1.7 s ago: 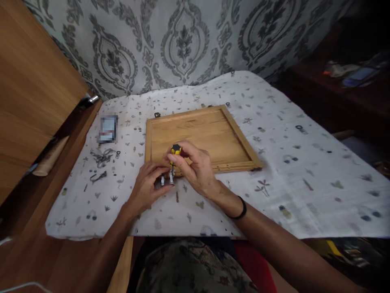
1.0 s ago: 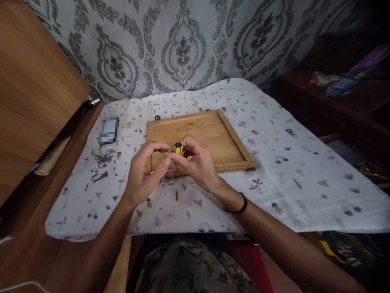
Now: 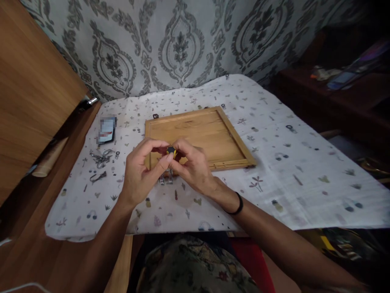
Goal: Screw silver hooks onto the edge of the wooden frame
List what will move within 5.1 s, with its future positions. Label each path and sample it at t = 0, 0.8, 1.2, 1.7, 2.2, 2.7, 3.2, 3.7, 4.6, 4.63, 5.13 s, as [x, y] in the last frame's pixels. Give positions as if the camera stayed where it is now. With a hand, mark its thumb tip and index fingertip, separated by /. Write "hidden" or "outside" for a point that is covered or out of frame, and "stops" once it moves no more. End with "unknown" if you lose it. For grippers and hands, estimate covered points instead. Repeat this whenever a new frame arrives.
yellow and black screwdriver: [172, 153] [166, 152] [168, 152] [168, 151] [175, 161] [172, 161] [166, 158] [169, 162] [169, 162] [169, 162] [178, 163]
left hand: [171, 153]/[170, 149] [175, 150]/[174, 149] [177, 149]/[179, 152] [191, 128]/[197, 139] [187, 116]/[197, 145] [176, 110]/[190, 137] [169, 113]/[180, 133] [176, 104]/[185, 133] [180, 108]/[186, 136] [179, 109]/[185, 135] [175, 116]/[182, 135]
right hand: [160, 155]/[173, 159] [164, 159]/[167, 163] [164, 160]/[169, 163] [162, 163]/[164, 163] [165, 169]/[169, 169] [162, 168]/[162, 169] [161, 167]/[156, 166] [161, 168]/[159, 168] [166, 170]/[160, 167] [166, 170]/[160, 167] [177, 161]/[168, 159]

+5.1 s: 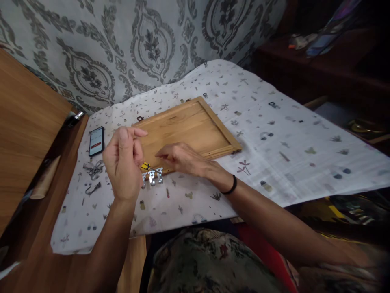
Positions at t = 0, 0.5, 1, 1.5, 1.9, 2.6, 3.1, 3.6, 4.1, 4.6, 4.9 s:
yellow and black screwdriver: [143, 165] [148, 164] [143, 164] [143, 164] [145, 164] [144, 164] [151, 159] [153, 162] [152, 166] stops
left hand: [127, 122]/[146, 137] [138, 123]/[157, 139] [125, 116]/[143, 135] [121, 116]/[141, 136] [134, 117]/[149, 135] [136, 114]/[150, 133] [152, 101]/[161, 128] [158, 114]/[167, 130] [140, 119]/[156, 135] [135, 118]/[155, 136] [130, 127]/[150, 137]

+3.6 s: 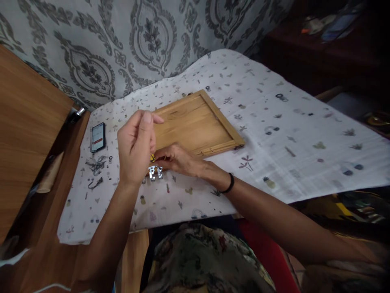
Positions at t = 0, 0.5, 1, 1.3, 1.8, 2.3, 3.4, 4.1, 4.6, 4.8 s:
yellow and black screwdriver: [151, 157] [151, 161] [146, 161] [148, 160] [143, 162] [150, 159] [148, 162] stops
left hand: [153, 107]/[164, 125] [135, 112]/[154, 129] [130, 112]/[153, 130] [125, 121]/[148, 132] [124, 114]/[152, 132] [131, 116]/[146, 131] [141, 121]/[155, 140] [127, 117]/[149, 136] [131, 119]/[151, 138] [130, 126]/[147, 137]
right hand: [151, 164]/[155, 170] [152, 167]/[153, 170] [149, 167]/[148, 171] [150, 168]/[154, 175] [169, 155]/[156, 155] [165, 161]/[157, 164] [151, 164]/[155, 173] [164, 160]/[157, 163] [145, 165]/[148, 169] [146, 166]/[147, 172]

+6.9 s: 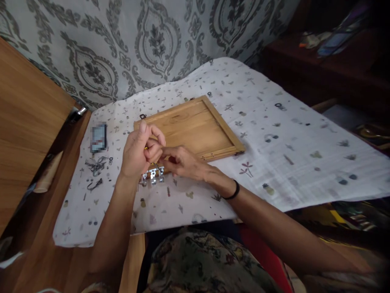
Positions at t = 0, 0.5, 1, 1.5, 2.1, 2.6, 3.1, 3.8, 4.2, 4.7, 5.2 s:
yellow and black screwdriver: [151, 160] [151, 163] [153, 169] [149, 153] [154, 169] [155, 165] [151, 156] [129, 172] [124, 175] [102, 185] [145, 176]
left hand: [143, 110]/[160, 144] [143, 123]/[156, 142] [141, 122]/[159, 145] [139, 113]/[156, 152] [150, 135]/[160, 148] [134, 118]/[154, 147] [140, 117]/[152, 154] [119, 150]/[132, 165] [116, 164]/[127, 177] [74, 172]/[105, 179] [134, 194]/[133, 172]
right hand: [160, 162]/[158, 166] [150, 168]/[151, 172] [166, 154]/[154, 148] [158, 161]/[154, 164] [149, 171]/[152, 173] [165, 150]/[154, 139] [164, 153]/[153, 151] [163, 164]/[155, 164] [164, 168]/[159, 173] [153, 164]/[149, 161] [141, 171]/[143, 173]

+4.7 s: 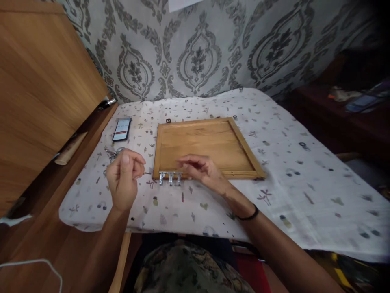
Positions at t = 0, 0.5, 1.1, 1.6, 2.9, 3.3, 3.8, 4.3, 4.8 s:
yellow and black screwdriver: [144, 172] [181, 175] [199, 154] [197, 154] [196, 156] [196, 157] [196, 155] [193, 166] [198, 167]
silver metal hook: [112, 170] [112, 170] [112, 171] [115, 171] hidden [110, 173] [134, 165] [179, 176] [183, 176]
left hand: [128, 153]/[144, 167] [179, 188]/[184, 168] [108, 171]/[109, 165] [108, 173]/[113, 172] unknown
right hand: [180, 166]/[173, 163] [170, 169]/[168, 172] [184, 155]/[184, 155] [182, 156]/[183, 156] [182, 158]/[183, 158] [181, 159]/[183, 159] [184, 158]/[184, 158] [184, 166]/[189, 171] [183, 172]/[187, 172]

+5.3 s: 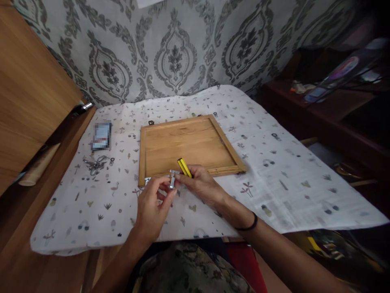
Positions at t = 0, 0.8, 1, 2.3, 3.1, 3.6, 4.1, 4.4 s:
yellow and black screwdriver: [185, 170] [203, 156] [205, 156] [194, 166] [190, 167] [191, 166] stops
left hand: [173, 189]/[172, 185] [178, 193]/[179, 199] [178, 192]/[179, 198] [177, 188]/[180, 197] [178, 188]/[181, 195] [169, 182]/[172, 178] [171, 179]/[173, 179] [175, 187]/[174, 179]
right hand: [171, 174]/[177, 185] [201, 144]/[192, 159] [203, 148]/[194, 160] [186, 164]/[183, 171] [181, 165]/[180, 173] [181, 163]/[182, 172] stops

